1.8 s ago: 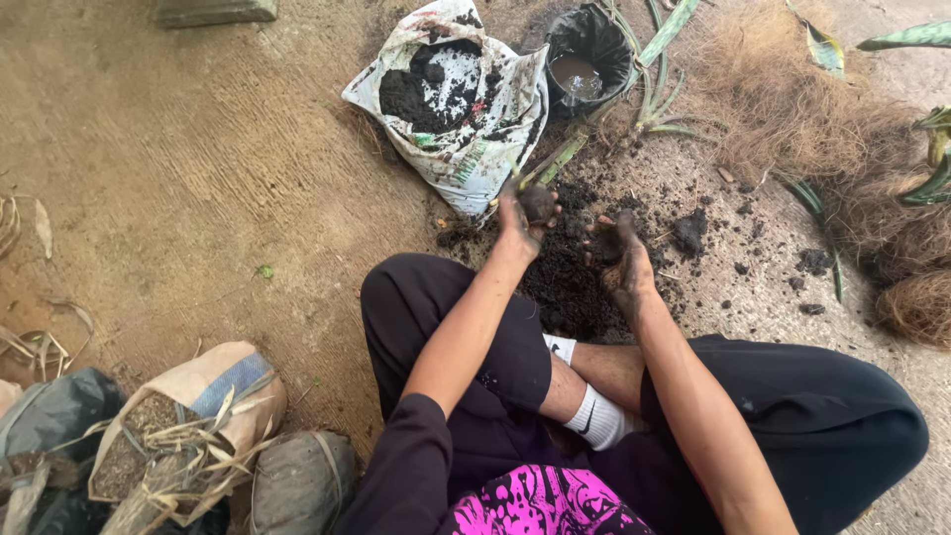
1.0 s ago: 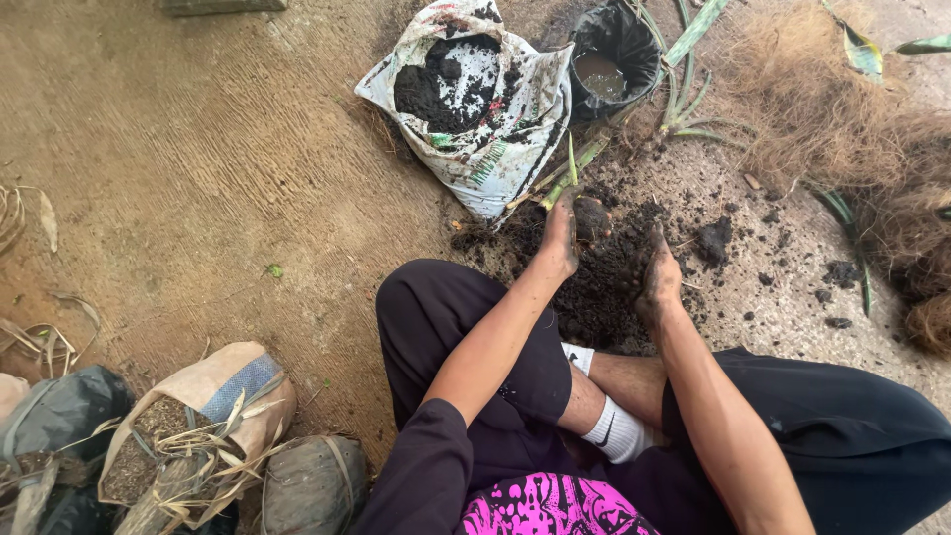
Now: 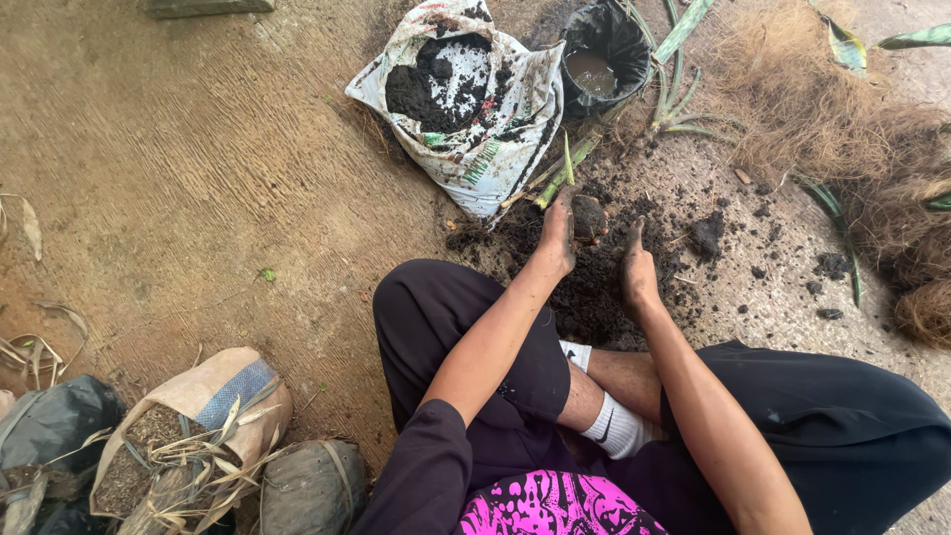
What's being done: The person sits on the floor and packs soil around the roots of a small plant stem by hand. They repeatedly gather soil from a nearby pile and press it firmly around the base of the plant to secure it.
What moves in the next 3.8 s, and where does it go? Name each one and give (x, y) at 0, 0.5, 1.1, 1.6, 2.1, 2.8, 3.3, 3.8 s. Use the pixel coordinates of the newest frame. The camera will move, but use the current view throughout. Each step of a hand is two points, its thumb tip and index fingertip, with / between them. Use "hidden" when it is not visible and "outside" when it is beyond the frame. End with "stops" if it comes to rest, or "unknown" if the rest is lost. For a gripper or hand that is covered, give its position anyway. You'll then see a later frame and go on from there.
right hand: (645, 224)/(628, 267) (624, 224)/(611, 250) (614, 234)/(608, 248) (628, 227)/(620, 226) (637, 231)/(627, 234) (639, 229)/(630, 250) (640, 229)/(634, 218) (624, 233)/(627, 223)

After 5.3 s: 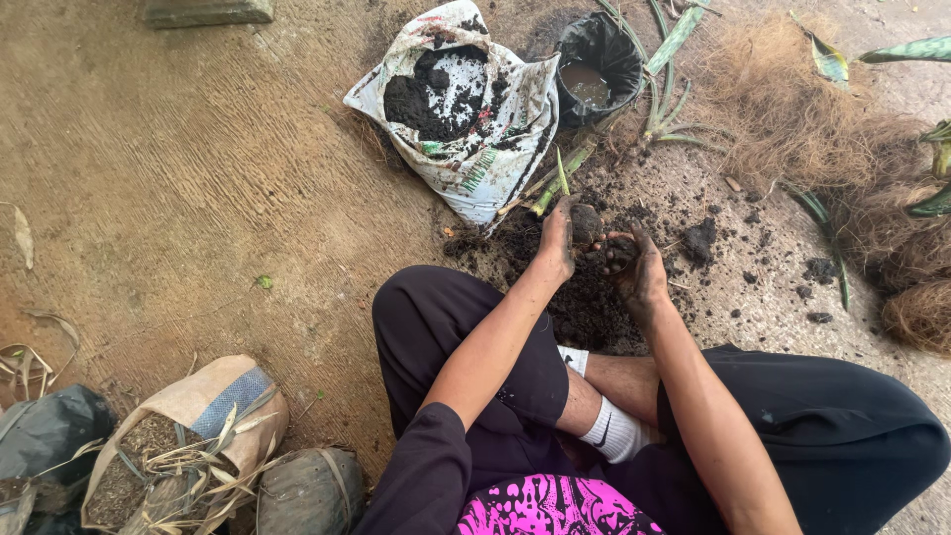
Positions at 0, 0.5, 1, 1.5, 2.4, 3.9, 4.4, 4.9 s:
right hand: (640, 229)/(621, 231) (641, 235)/(636, 258) (608, 242)/(599, 254) (607, 240)/(595, 251) (605, 239)/(596, 240) (623, 236)/(606, 239) (614, 239)/(600, 234) (620, 240)/(607, 240)

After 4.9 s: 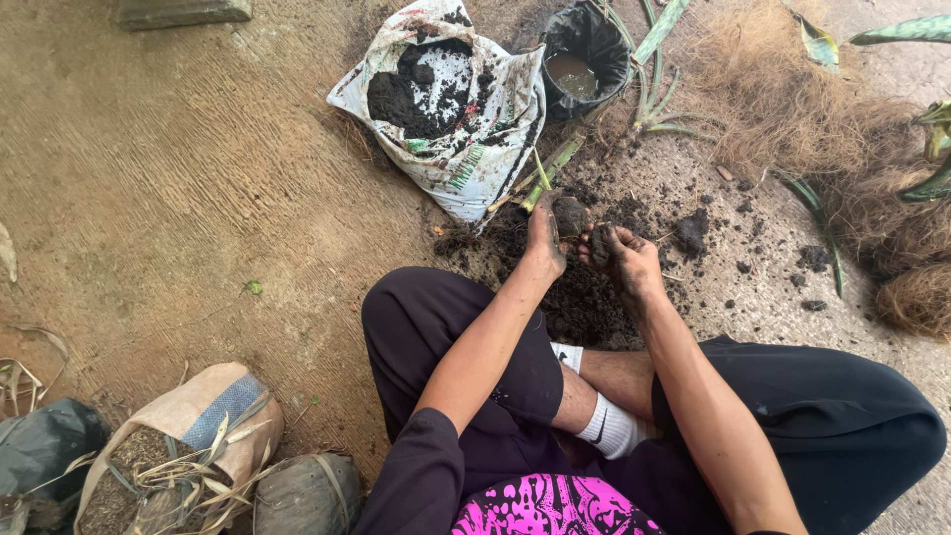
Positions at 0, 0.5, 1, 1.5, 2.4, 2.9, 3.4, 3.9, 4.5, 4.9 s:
green seedling with soil root ball: (568, 215) (568, 216) (570, 215) (569, 216) (569, 215) (595, 221) (586, 232) (622, 250) (626, 250) (600, 230)
left hand: (553, 190)/(575, 201) (553, 191)/(574, 202) (554, 191)/(576, 203) (555, 192)/(576, 204) (557, 193)/(575, 199) (572, 196)/(595, 207) (565, 193)/(591, 214) (602, 218)/(619, 205) (611, 210)/(603, 200) (563, 187)/(602, 205)
right hand: (613, 229)/(600, 230) (598, 232)/(590, 230) (605, 231)/(594, 230) (598, 240)/(595, 230) (631, 222)/(629, 217) (604, 235)/(611, 204) (656, 205)/(652, 188) (655, 220)/(624, 222) (653, 223)/(619, 236) (624, 222)/(628, 199)

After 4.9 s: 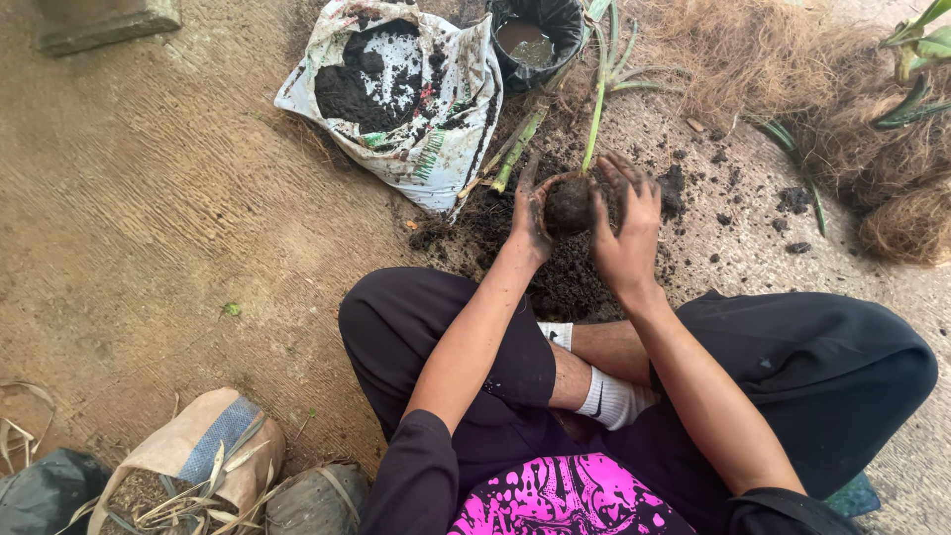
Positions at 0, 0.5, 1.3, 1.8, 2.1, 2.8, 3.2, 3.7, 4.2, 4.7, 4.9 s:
green seedling with soil root ball: (571, 202) (585, 218) (606, 206) (597, 214) (570, 199) (599, 220) (578, 207) (605, 207) (604, 211) (548, 198) (517, 184)
left hand: (528, 161)/(572, 173) (551, 201)/(581, 205) (629, 226)/(623, 172) (624, 224)/(624, 178) (549, 188)/(579, 152) (613, 208)/(608, 181) (548, 168)/(582, 174) (620, 216)/(615, 178) (609, 191)/(588, 173) (530, 166)/(547, 167) (496, 162)/(509, 158)
right hand: (593, 193)/(594, 167) (570, 213)/(556, 205) (636, 198)/(609, 164) (618, 193)/(592, 180) (622, 177)/(588, 181) (595, 194)/(579, 192) (593, 194)/(577, 198) (632, 181)/(601, 176) (625, 180)/(600, 179) (621, 186)/(621, 182) (530, 255)/(569, 211)

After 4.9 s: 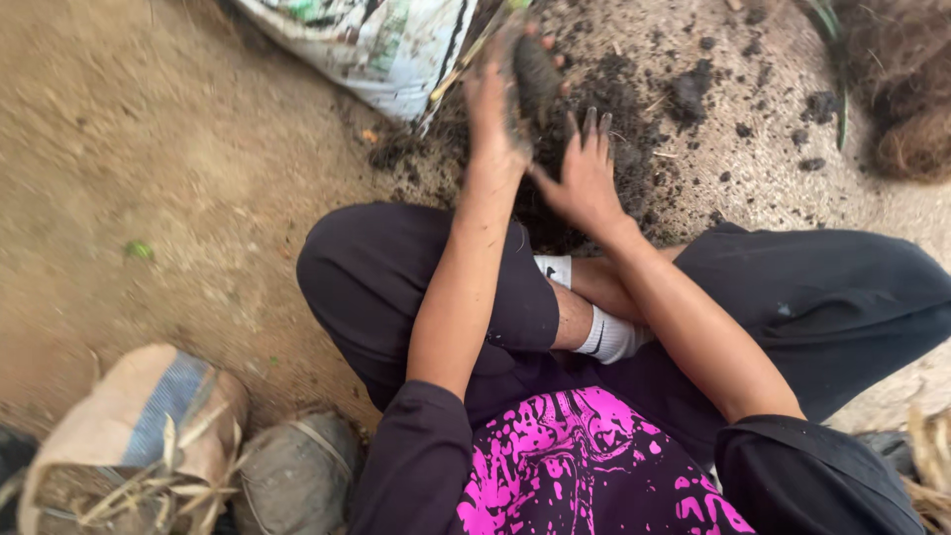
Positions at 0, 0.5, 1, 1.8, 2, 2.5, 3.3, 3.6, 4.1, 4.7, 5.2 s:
green seedling with soil root ball: (535, 71) (577, 70) (597, 53) (594, 51) (586, 50) (589, 55) (606, 51) (604, 42) (591, 58) (579, 71) (600, 81)
left hand: (512, 35)/(528, 31) (546, 42)/(562, 58) (568, 23)/(585, 42) (564, 27)/(577, 21) (555, 25)/(568, 19) (553, 29)/(573, 30) (571, 29)/(583, 34) (574, 12)/(593, 11) (581, 3)/(595, 13) (572, 29)/(593, 33) (593, 33)/(608, 45)
right hand: (532, 167)/(584, 114) (538, 203)/(557, 149) (624, 168)/(653, 110) (599, 243)/(579, 190) (609, 220)/(587, 190) (606, 192)/(601, 127) (599, 176)/(634, 79) (619, 184)/(641, 111) (642, 153)/(664, 119) (703, 79)/(658, 107) (661, 55)/(638, 95)

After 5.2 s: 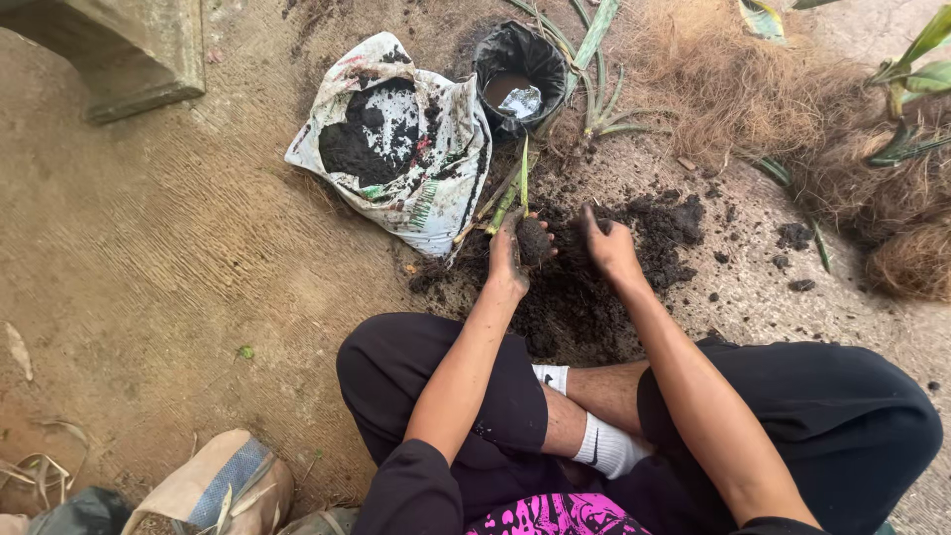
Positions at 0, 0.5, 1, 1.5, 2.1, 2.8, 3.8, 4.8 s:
right hand: (586, 215)/(585, 242) (611, 194)/(582, 227) (617, 208)/(585, 234) (581, 224)/(567, 242) (569, 226)/(565, 228) (608, 206)/(604, 238) (586, 225)/(575, 229) (605, 211)/(603, 231)

